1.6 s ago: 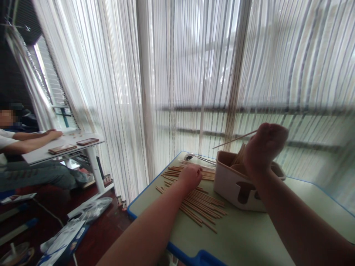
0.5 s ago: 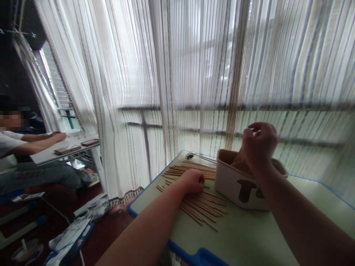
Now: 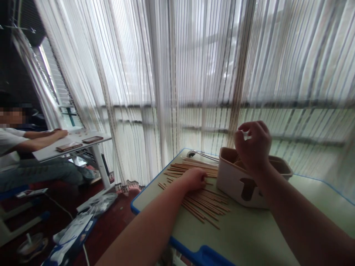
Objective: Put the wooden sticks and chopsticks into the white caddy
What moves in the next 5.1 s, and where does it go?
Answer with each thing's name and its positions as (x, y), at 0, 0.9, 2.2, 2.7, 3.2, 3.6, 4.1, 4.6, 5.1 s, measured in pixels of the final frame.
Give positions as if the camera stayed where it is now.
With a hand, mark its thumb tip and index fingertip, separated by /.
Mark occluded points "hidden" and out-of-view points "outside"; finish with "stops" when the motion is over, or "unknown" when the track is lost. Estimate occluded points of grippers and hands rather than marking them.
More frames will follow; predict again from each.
wooden stick: hidden (208, 166) (208, 157) (211, 149) (228, 134) (254, 129) (243, 152) hidden hidden
left hand: (203, 184)/(206, 181) (204, 171)/(210, 170) (204, 161)/(207, 161) (203, 160)/(204, 164) (204, 167)/(205, 167) (203, 170)/(205, 170) (203, 177)/(204, 177) (202, 178)/(203, 180) (202, 164)/(206, 164)
right hand: (241, 132)/(239, 132) (222, 141)/(219, 137) (212, 155)/(212, 156) (220, 137)/(221, 142) (257, 117)/(252, 121) (294, 102)/(289, 109) (249, 125)/(253, 117) (242, 127)/(248, 120) (234, 140)/(238, 135)

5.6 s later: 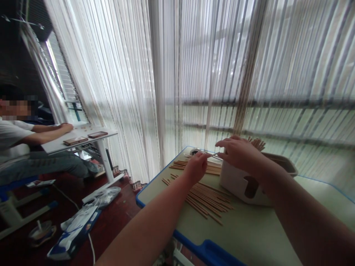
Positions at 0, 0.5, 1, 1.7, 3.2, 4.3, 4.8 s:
wooden stick: (212, 155) (223, 145) (257, 134) (267, 142) (254, 139) hidden hidden
bunch of wooden sticks: (253, 149) (253, 149) (253, 149) (253, 149) (253, 149) (240, 149) (234, 145)
left hand: (205, 159)/(211, 157) (207, 160)/(206, 164) (206, 165)/(206, 167) (208, 178)/(207, 179) (208, 177)/(209, 180) (212, 179)/(210, 180) (211, 178)/(210, 180)
right hand: (218, 152)/(216, 147) (243, 128)/(239, 126) (295, 119)/(288, 111) (311, 118)/(298, 109) (263, 140)/(260, 134) (245, 131)/(240, 133) (239, 149)/(237, 128)

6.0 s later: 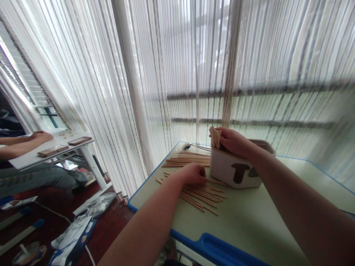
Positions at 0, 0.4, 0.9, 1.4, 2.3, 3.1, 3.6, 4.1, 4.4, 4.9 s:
wooden stick: (214, 183) (215, 179) (207, 155) (204, 143) (257, 100) (256, 109) (226, 140) hidden hidden hidden
wooden stick: hidden hidden hidden hidden hidden hidden hidden (215, 187) (215, 183) (213, 162)
left hand: (204, 181)/(204, 180) (206, 177)/(208, 177) (201, 155)/(202, 156) (195, 149)/(196, 151) (199, 157)/(198, 152) (203, 168)/(202, 165) (203, 182)/(204, 178) (206, 187)/(208, 183) (209, 184)/(209, 180) (214, 166)/(214, 163)
right hand: (214, 137)/(210, 135) (216, 136)/(212, 127) (230, 123)/(230, 120) (212, 137)/(212, 139) (294, 78)/(286, 82) (305, 83)/(288, 78) (234, 118)/(229, 112) (228, 122)/(226, 120) (231, 117)/(228, 116) (223, 147)/(229, 152)

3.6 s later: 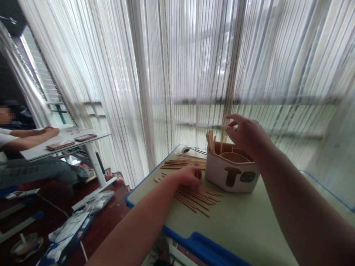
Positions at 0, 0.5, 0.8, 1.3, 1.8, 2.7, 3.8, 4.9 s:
wooden stick: hidden (210, 190) (210, 187) (209, 165) (209, 161) (221, 142) (235, 133) (217, 141)
left hand: (199, 185)/(200, 181) (201, 190)/(204, 187) (204, 187)/(204, 184) (209, 169)/(210, 166) (208, 165)/(209, 164) (203, 159)/(204, 160) (203, 158)/(204, 160) (205, 161)/(203, 163)
right hand: (230, 126)/(226, 120) (224, 129)/(223, 127) (226, 124)/(225, 123) (218, 152)/(224, 157) (217, 164)/(218, 165) (238, 125)/(237, 135) (258, 116)/(251, 115) (218, 144)/(209, 135)

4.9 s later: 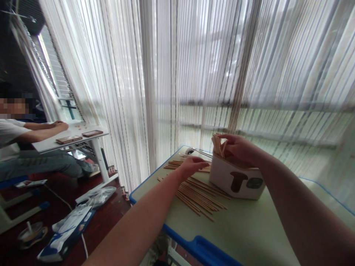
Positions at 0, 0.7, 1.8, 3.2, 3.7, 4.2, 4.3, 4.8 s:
wooden stick: (224, 144) (233, 145) (232, 147) (261, 132) (241, 143) (261, 131) (251, 133) (226, 150)
left hand: (210, 164)/(208, 165) (211, 165)/(210, 168) (213, 169)/(210, 173) (210, 159)/(209, 163) (207, 163)/(211, 166) (213, 170)/(211, 170) (212, 171)/(210, 171) (205, 185)/(208, 183)
right hand: (224, 147)/(216, 138) (233, 138)/(230, 136) (236, 132)/(235, 134) (301, 104)/(297, 103) (267, 109)/(264, 109) (302, 107)/(291, 105) (285, 109)/(277, 108) (228, 135)/(227, 135)

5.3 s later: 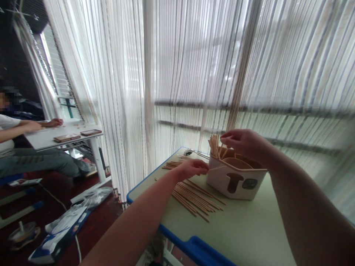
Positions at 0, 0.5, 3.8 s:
wooden stick: (212, 169) (213, 158) hidden
left hand: (209, 172)/(209, 171) (207, 165)/(207, 164) (205, 162)/(206, 166)
right hand: (221, 141)/(222, 142) (219, 155)/(220, 157) unknown

